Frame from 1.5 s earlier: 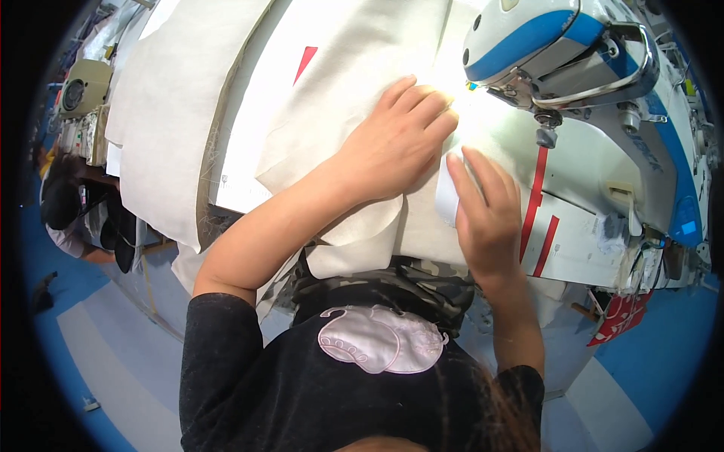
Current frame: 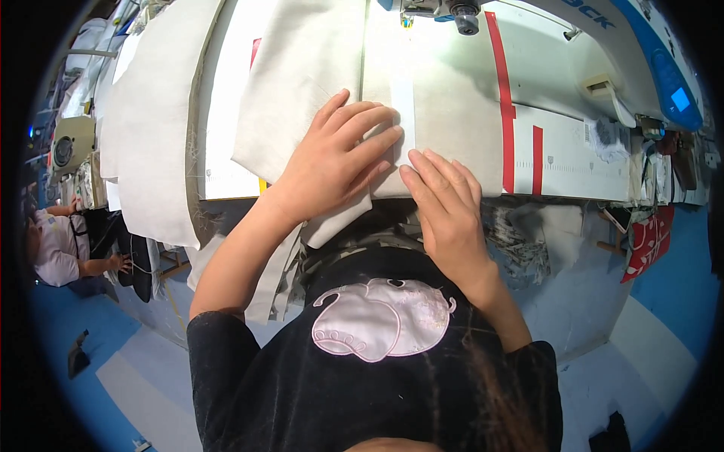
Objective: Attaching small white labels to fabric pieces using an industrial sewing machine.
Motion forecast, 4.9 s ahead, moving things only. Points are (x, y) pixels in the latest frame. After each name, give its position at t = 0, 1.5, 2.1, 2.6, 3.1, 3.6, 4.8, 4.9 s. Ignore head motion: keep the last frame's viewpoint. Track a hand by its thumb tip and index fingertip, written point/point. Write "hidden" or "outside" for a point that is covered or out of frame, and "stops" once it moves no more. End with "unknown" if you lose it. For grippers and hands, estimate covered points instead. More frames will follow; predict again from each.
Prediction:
beige sewn fabric piece: (379, 96) (354, 80) (354, 70) (350, 52) (353, 45) (358, 45) (319, 88) (320, 87)
long white tape strip: (403, 102) (412, 84) (407, 41) (395, 3) outside outside (332, 39) (333, 41)
left hand: (380, 163)/(398, 130) (388, 153)/(408, 125) (381, 101)/(407, 76) (373, 66)/(396, 49) (375, 53)/(393, 38) (379, 49)/(390, 38) (396, 90)/(395, 46) (400, 96)/(396, 51)
right hand: (423, 199)/(409, 169) (437, 172)/(420, 144) (438, 126)/(415, 92) (447, 94)/(431, 71) (465, 85)/(448, 64) (473, 80)/(459, 66) (437, 111)/(423, 79) (436, 108)/(426, 80)

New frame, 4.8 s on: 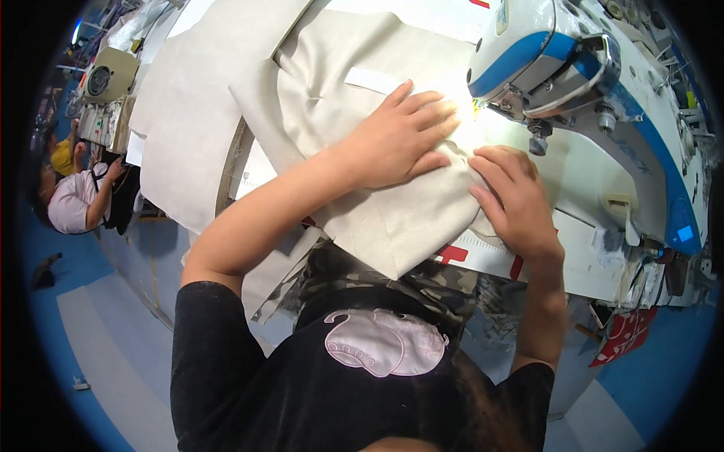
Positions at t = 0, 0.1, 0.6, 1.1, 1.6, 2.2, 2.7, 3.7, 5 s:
beige sewn fabric piece: (379, 136) (379, 134) (381, 137) (382, 134) (389, 129) (462, 169) (467, 164) (458, 149) (452, 123)
long white tape strip: (405, 92) (404, 93) (405, 88) (409, 83) (407, 85) (456, 179) (459, 169) (471, 108) (477, 66)
left hand: (447, 161)/(459, 119) (448, 167)/(457, 123) (450, 161)/(461, 118) (454, 153)/(465, 113) (372, 109)/(363, 81) (428, 231)/(459, 193) (421, 238)/(452, 206) (435, 174)/(463, 150) (433, 117)/(446, 89)
right hand: (476, 192)/(474, 160) (476, 188)/(476, 162) (487, 186)/(486, 158) (494, 183)/(493, 155) (444, 214)/(433, 183) (468, 241)/(467, 208) (448, 270)/(447, 236) (479, 192)/(479, 155) (499, 163)/(503, 133)

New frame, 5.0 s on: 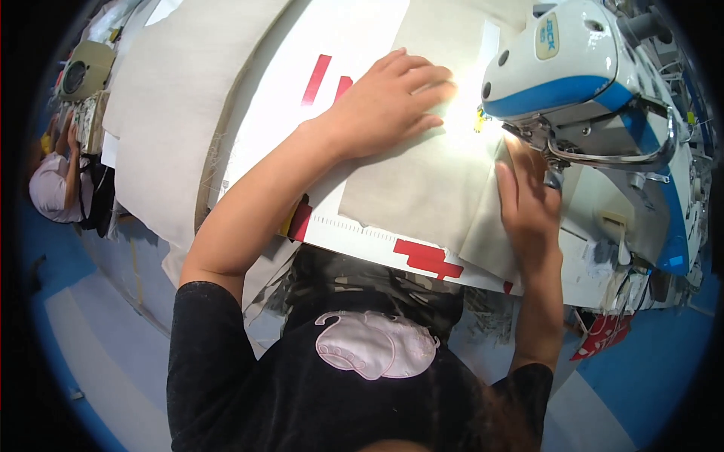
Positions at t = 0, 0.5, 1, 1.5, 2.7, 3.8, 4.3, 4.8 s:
beige sewn fabric piece: (452, 130) (423, 112) (402, 112) (392, 114) (399, 106) (319, 167) (314, 156) (293, 171)
long white tape strip: (485, 70) (415, 82) (405, 95) (399, 96) (406, 88) (266, 117) (266, 132) hidden
left hand: (433, 122)/(450, 93) (413, 234)/(431, 195) (454, 180)/(466, 148) (451, 178)/(469, 145) (457, 170)/(464, 137) (248, 126)/(257, 124) (407, 189)/(393, 177) (230, 176)/(237, 168)
right hand: (499, 174)/(505, 144) (538, 165)/(541, 154) (525, 180)/(528, 162) (528, 181)/(528, 164) (529, 188)/(536, 169) (480, 246)/(477, 233) (388, 285)/(382, 265) (410, 247)/(406, 226)

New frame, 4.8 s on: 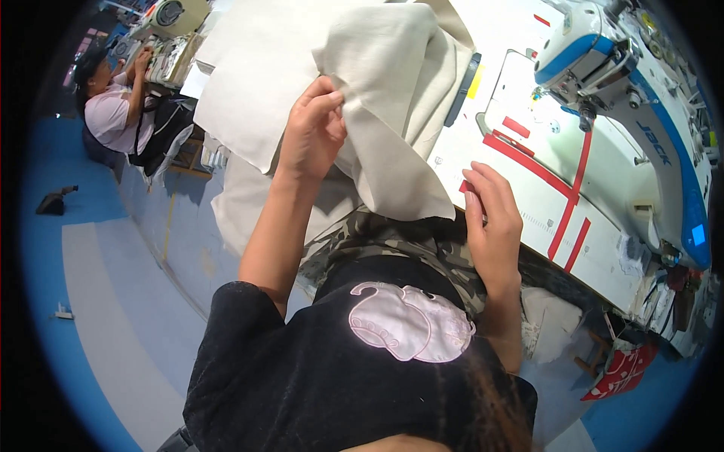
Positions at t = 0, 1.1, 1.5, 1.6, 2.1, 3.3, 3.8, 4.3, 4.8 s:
beige sewn fabric piece: (390, 102) (378, 109) (397, 121) (398, 119) (409, 126) (404, 108) (404, 99) (416, 99) (416, 96)
left hand: (338, 92)/(345, 89) (302, 90)/(312, 82) (284, 87)/(291, 83) (280, 77)/(288, 72) (438, 136)/(449, 98) (430, 88)/(424, 94) (467, 119)/(480, 85) (481, 126)/(492, 96) (486, 112)/(496, 85)
right hand: (470, 195)/(470, 173) (430, 103)/(447, 77) (528, 140)/(539, 118) (533, 154)/(538, 134) (522, 161)/(530, 139) (490, 175)/(492, 160) (481, 187)/(491, 153) (496, 189)/(514, 154) (485, 174)/(502, 139)

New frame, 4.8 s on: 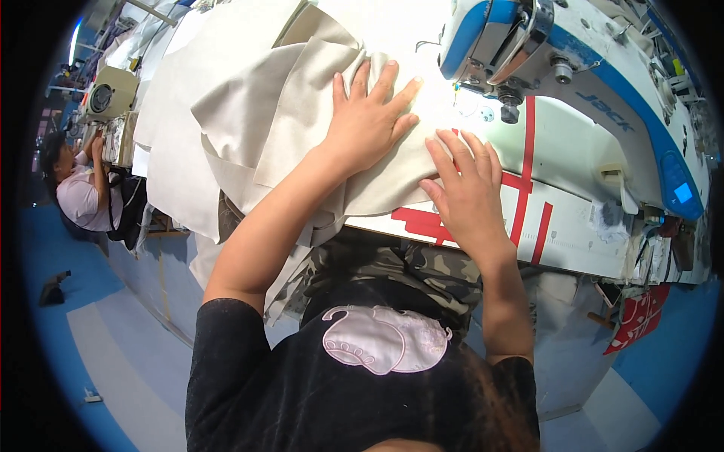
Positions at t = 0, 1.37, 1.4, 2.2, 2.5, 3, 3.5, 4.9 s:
beige sewn fabric piece: (334, 124) (357, 113) (355, 109) (358, 118) (355, 117) (355, 118) (334, 137) (340, 134)
small white barcode label: hidden hidden hidden hidden (610, 233) (619, 224) (522, 203) (454, 141)
left hand: (413, 116)/(418, 84) (430, 84)/(435, 69) (424, 84)/(431, 68) (390, 111)/(410, 86) (390, 111)/(408, 87) (393, 113)/(411, 88) (414, 127)/(416, 94) (431, 173)/(450, 140)
right hand: (425, 184)/(433, 144) (456, 191)/(466, 156) (458, 196)/(466, 160) (592, 262)/(593, 264) (601, 234)/(607, 226) (626, 237)/(629, 231) (542, 209)/(541, 198) (470, 187)/(464, 158)

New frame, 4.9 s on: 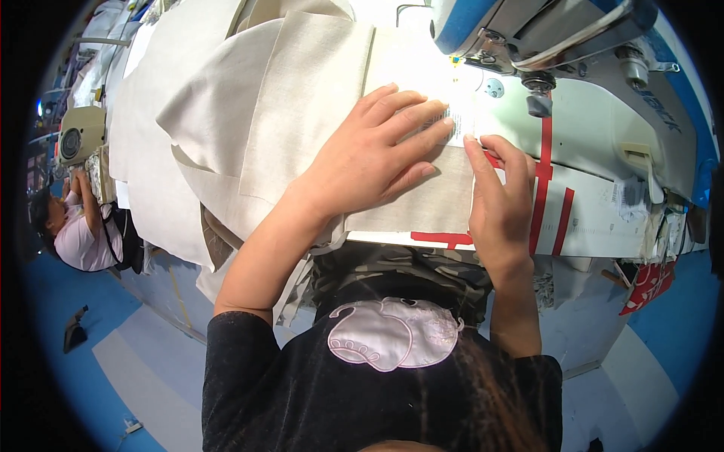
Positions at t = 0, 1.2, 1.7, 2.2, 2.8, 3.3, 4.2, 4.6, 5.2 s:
beige sewn fabric piece: (317, 136) (308, 117) (304, 112) (300, 98) (299, 93) (302, 134) (327, 190) (326, 183) (326, 178)
small white barcode label: (455, 124) (433, 89) (432, 82) (430, 57) (428, 53) (416, 84) (472, 195) (473, 186) (485, 189)
left hand: (431, 167)/(450, 125) (423, 137)/(440, 103) (423, 129)/(442, 96) (417, 97)/(434, 70) (421, 92)/(434, 69) (274, 113)/(267, 84) (249, 188)/(264, 155) (242, 187)/(255, 166) (245, 194)/(255, 167)
right hand: (478, 174)/(468, 142) (489, 168)/(482, 138) (490, 171)/(484, 140) (488, 170)/(483, 142) (491, 168)/(484, 139) (431, 187)/(417, 156) (337, 229)/(327, 217) (370, 225)/(361, 213) (506, 207)/(502, 201)

